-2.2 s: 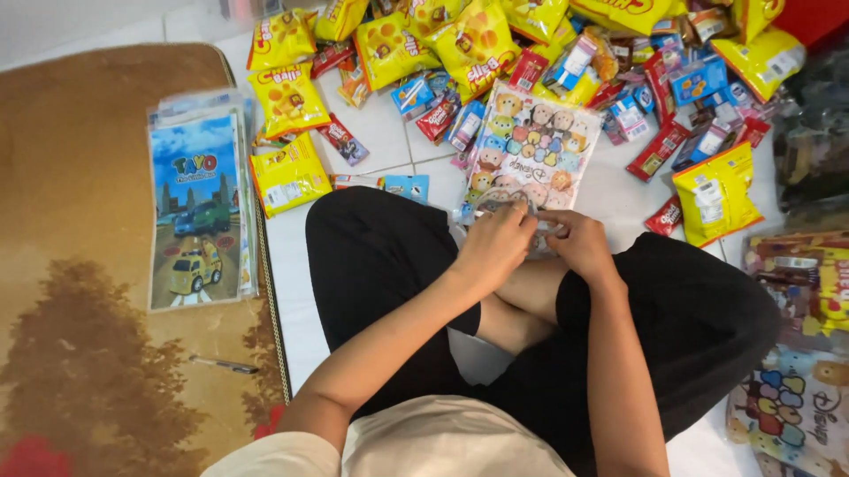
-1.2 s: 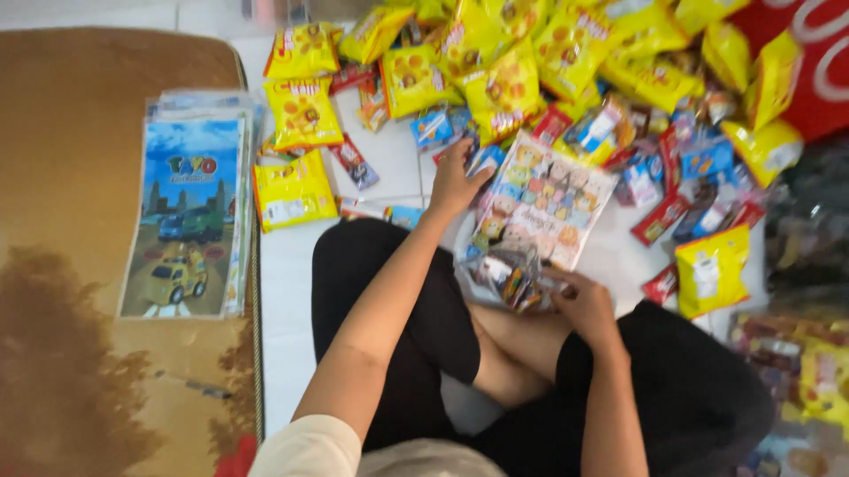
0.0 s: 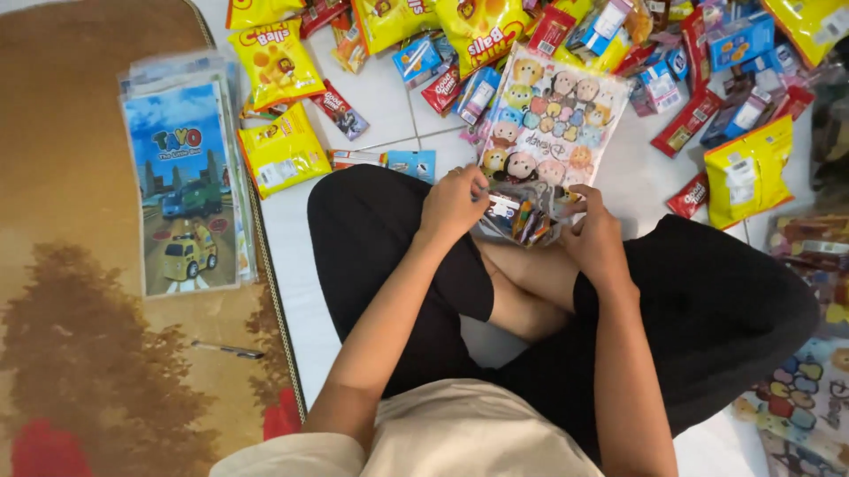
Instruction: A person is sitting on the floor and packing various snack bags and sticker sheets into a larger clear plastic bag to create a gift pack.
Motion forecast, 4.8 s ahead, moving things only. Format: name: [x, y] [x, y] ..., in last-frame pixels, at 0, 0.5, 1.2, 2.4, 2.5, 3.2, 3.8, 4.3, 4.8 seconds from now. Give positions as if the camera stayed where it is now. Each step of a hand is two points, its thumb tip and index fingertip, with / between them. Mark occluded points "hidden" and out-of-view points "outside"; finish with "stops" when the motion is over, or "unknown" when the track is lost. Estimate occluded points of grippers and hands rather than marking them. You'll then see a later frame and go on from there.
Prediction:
Disney Tsum Tsum plastic gift bag: [548, 136] [537, 142] [535, 159] [534, 231] [533, 232] [533, 270] [539, 291] [523, 288] [537, 221]
bunch of small wrapped snacks: [517, 216] [523, 216] [541, 216] hidden hidden hidden hidden hidden hidden
left hand: [488, 197]/[485, 188] [476, 199]/[475, 195] [476, 206]/[478, 201] [480, 237]/[485, 238] [480, 239]/[485, 238] [461, 253]/[470, 253] [451, 271]/[460, 271] [464, 261]/[474, 258] [453, 241]/[458, 234]
right hand: [569, 232]/[574, 191] [589, 226]/[601, 198] [606, 225]/[628, 195] [614, 258]/[643, 240] [613, 260]/[643, 241] [642, 287]/[688, 274] [656, 312]/[716, 304] [656, 316]/[680, 224] [573, 227]/[573, 225]

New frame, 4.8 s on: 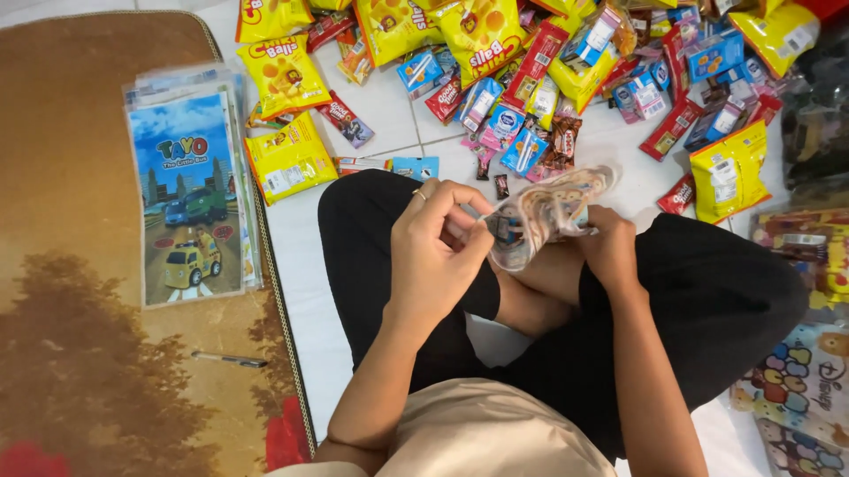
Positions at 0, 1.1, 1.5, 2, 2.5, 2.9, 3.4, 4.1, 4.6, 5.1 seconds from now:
Disney Tsum Tsum plastic gift bag: [547, 215] [602, 102] [567, 77] [588, 70] [600, 64] [609, 48] [601, 20] [550, 169] [558, 171] [579, 176]
left hand: [479, 225]/[487, 216] [554, 197]/[535, 164] [540, 183]/[515, 157] [538, 193]/[520, 152] [561, 155]/[545, 127] [552, 92]/[539, 82] [492, 109]/[486, 103] [498, 123]/[500, 115] [507, 141]/[529, 118] [500, 149]/[548, 167]
right hand: [574, 226]/[574, 223] [627, 152]/[627, 145] [575, 174]/[587, 168] [602, 164]/[607, 154] [605, 164]/[596, 158] [628, 141]/[605, 140] [633, 132]/[613, 129] [658, 147]/[668, 133] [638, 166]/[662, 154] [633, 175]/[659, 148]

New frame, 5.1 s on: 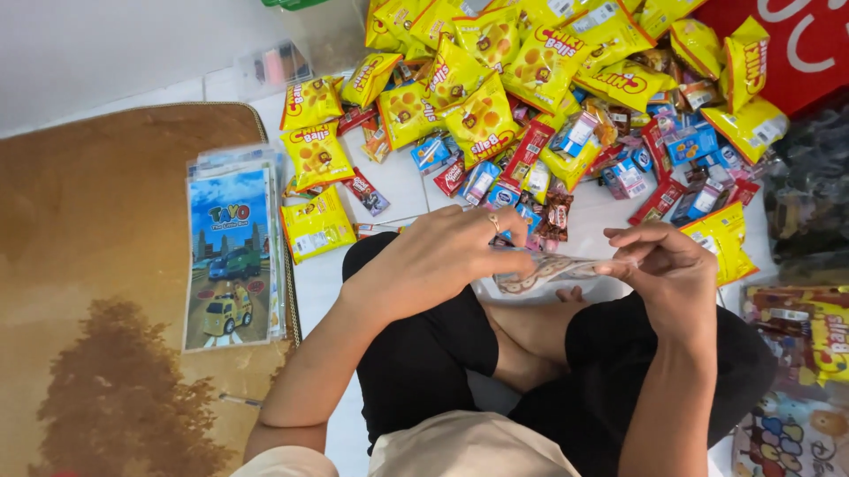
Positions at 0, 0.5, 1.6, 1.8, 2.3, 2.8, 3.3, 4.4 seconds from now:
Disney Tsum Tsum plastic gift bag: [547, 270] [529, 268] [541, 247] [536, 241] [541, 270] [544, 243] [523, 230] outside
yellow Chiki Balls snack bag: [482, 121] [482, 121] [464, 105] [452, 79] [510, 219] [527, 236] [523, 227] hidden
left hand: [479, 253]/[514, 270] [508, 247]/[513, 241] [463, 115]/[435, 108] [443, 115]/[436, 72] [501, 239]/[486, 199] [486, 255]/[487, 205] [463, 224]/[433, 169] [467, 222]/[463, 208]
right hand: [598, 265]/[618, 245] [577, 284]/[584, 272] [581, 296]/[577, 236] [574, 287]/[573, 232] [585, 276]/[597, 235] [627, 274]/[596, 222] [557, 285]/[580, 218] outside

